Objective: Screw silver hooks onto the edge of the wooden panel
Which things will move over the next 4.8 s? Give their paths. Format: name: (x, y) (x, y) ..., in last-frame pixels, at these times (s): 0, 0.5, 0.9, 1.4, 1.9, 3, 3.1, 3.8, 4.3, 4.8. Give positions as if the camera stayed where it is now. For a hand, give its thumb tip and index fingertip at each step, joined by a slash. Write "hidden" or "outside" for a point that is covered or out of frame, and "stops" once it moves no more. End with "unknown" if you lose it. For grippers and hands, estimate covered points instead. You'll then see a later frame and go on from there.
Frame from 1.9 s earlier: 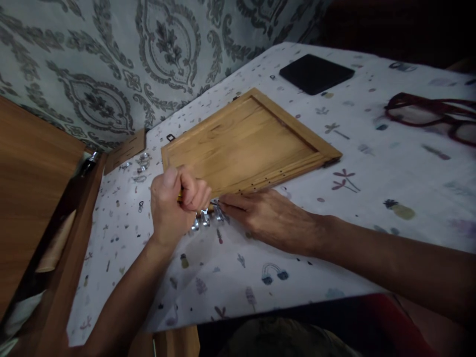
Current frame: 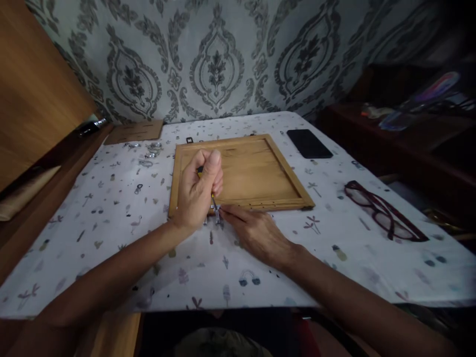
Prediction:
yellow and black screwdriver: (203, 179) (207, 175) (210, 172) (213, 168) (203, 167) hidden hidden hidden hidden (213, 168)
left hand: (225, 148)/(214, 177) (234, 147)/(216, 190) (241, 139)/(216, 183) (231, 148)/(218, 175) (216, 138)/(209, 178) (221, 138)/(211, 183) (226, 139)/(213, 183) (239, 140)/(225, 174) (238, 140)/(219, 183) (245, 140)/(224, 177)

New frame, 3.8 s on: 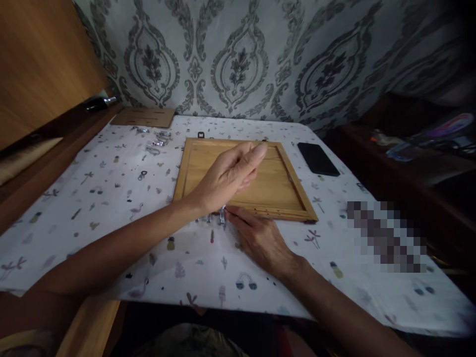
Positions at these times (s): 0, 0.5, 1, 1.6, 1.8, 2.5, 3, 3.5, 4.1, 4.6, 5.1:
yellow and black screwdriver: hidden hidden (238, 165) (233, 165) (234, 164) (235, 161) (234, 164) (232, 167) (233, 165) (242, 175) (254, 187)
left hand: (272, 141)/(247, 174) (274, 139)/(238, 182) (284, 141)/(246, 177) (277, 143)/(245, 179) (284, 144)/(248, 181) (284, 146)/(244, 179) (276, 139)/(252, 168) (274, 140)/(242, 173) (267, 144)/(237, 174) (277, 153)/(255, 183) (278, 146)/(256, 181)

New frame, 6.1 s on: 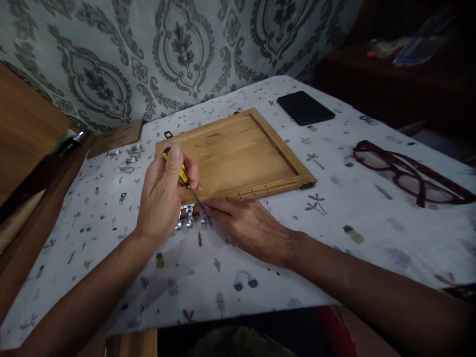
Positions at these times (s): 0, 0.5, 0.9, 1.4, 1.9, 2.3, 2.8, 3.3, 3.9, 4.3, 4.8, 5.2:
yellow and black screwdriver: (184, 178) (175, 167) (175, 169) (159, 172) (162, 173) (170, 181) (175, 178) (116, 172) (58, 175) (56, 189) (190, 242) (176, 224)
left hand: (191, 138)/(189, 166) (203, 135)/(182, 187) (207, 140)/(181, 188) (182, 131)/(168, 189) (180, 138)/(172, 192) (192, 155)/(178, 200) (199, 163)/(179, 197) unknown
right hand: (224, 216)/(208, 214) (224, 216)/(209, 216) (226, 218)/(209, 216) (226, 217)/(209, 217) (225, 217)/(209, 217) (226, 217)/(208, 216) (229, 215)/(210, 216) (234, 216)/(205, 210) (227, 215)/(201, 207) (223, 214)/(196, 210) (172, 226)/(168, 174) (162, 223)/(150, 219)

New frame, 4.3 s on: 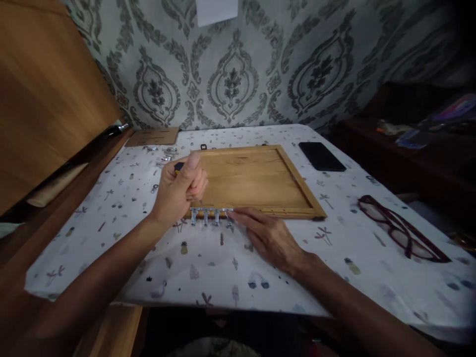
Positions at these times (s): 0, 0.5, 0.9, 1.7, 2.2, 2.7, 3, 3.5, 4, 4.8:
yellow and black screwdriver: (181, 170) (246, 231) (215, 220) (222, 235) (224, 235) (223, 233) (223, 232) (224, 232) (246, 225) (277, 280)
silver hook: hidden hidden hidden hidden (145, 151) (145, 151) (149, 153) (156, 157) (165, 161) (237, 235)
left hand: (205, 155)/(189, 189) (263, 231)/(248, 244) (175, 167)/(180, 167) (157, 151)/(154, 147) (150, 158)/(147, 152) unknown
right hand: (248, 224)/(227, 214) (223, 218)/(222, 179) (203, 216)/(193, 210) (215, 222)/(201, 218) (215, 222)/(202, 218) (215, 220)/(203, 217) (217, 218)/(204, 216) (215, 218)/(204, 216) (229, 217)/(221, 199) (253, 266)/(256, 279)

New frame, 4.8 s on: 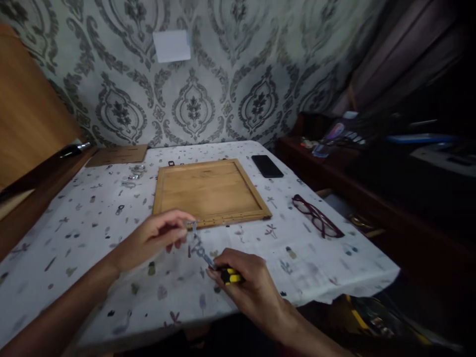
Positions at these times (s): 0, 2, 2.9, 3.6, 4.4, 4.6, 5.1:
yellow and black screwdriver: (229, 276) (255, 219) (226, 227) (222, 226) (221, 224) (224, 225) (243, 207)
silver hook: (198, 243) (229, 215) (208, 229) stops
left hand: (184, 230)/(193, 223) (196, 283)/(211, 274) (203, 241)/(207, 215) (205, 236)/(208, 217) (207, 234)/(206, 217) (204, 235)/(206, 214) (204, 237)/(207, 215)
right hand: (210, 268)/(213, 280) (233, 216)/(235, 218) (203, 233)/(211, 237) (203, 233)/(208, 238) (204, 228)/(210, 240) (206, 229)/(208, 241) (227, 205)/(224, 221)

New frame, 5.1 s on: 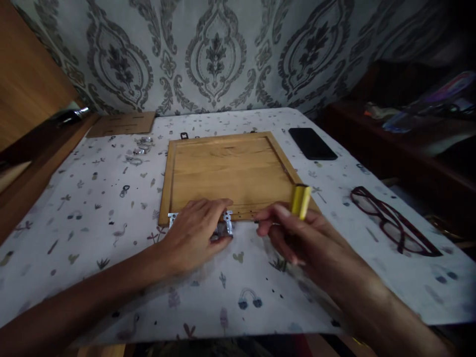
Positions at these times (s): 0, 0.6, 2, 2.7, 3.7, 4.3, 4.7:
yellow and black screwdriver: (299, 208) (250, 244) (245, 249) (247, 249) (253, 251) (247, 249) (247, 250)
left hand: (225, 234)/(231, 207) (225, 232)/(231, 208) (215, 231)/(223, 197) (224, 233)/(232, 204) (223, 232)/(227, 202) stops
right hand: (272, 203)/(260, 223) (253, 233)/(233, 223) (254, 234)/(233, 224) (254, 234)/(233, 226) (256, 236)/(236, 224) (255, 233)/(228, 216) (253, 233)/(233, 225)

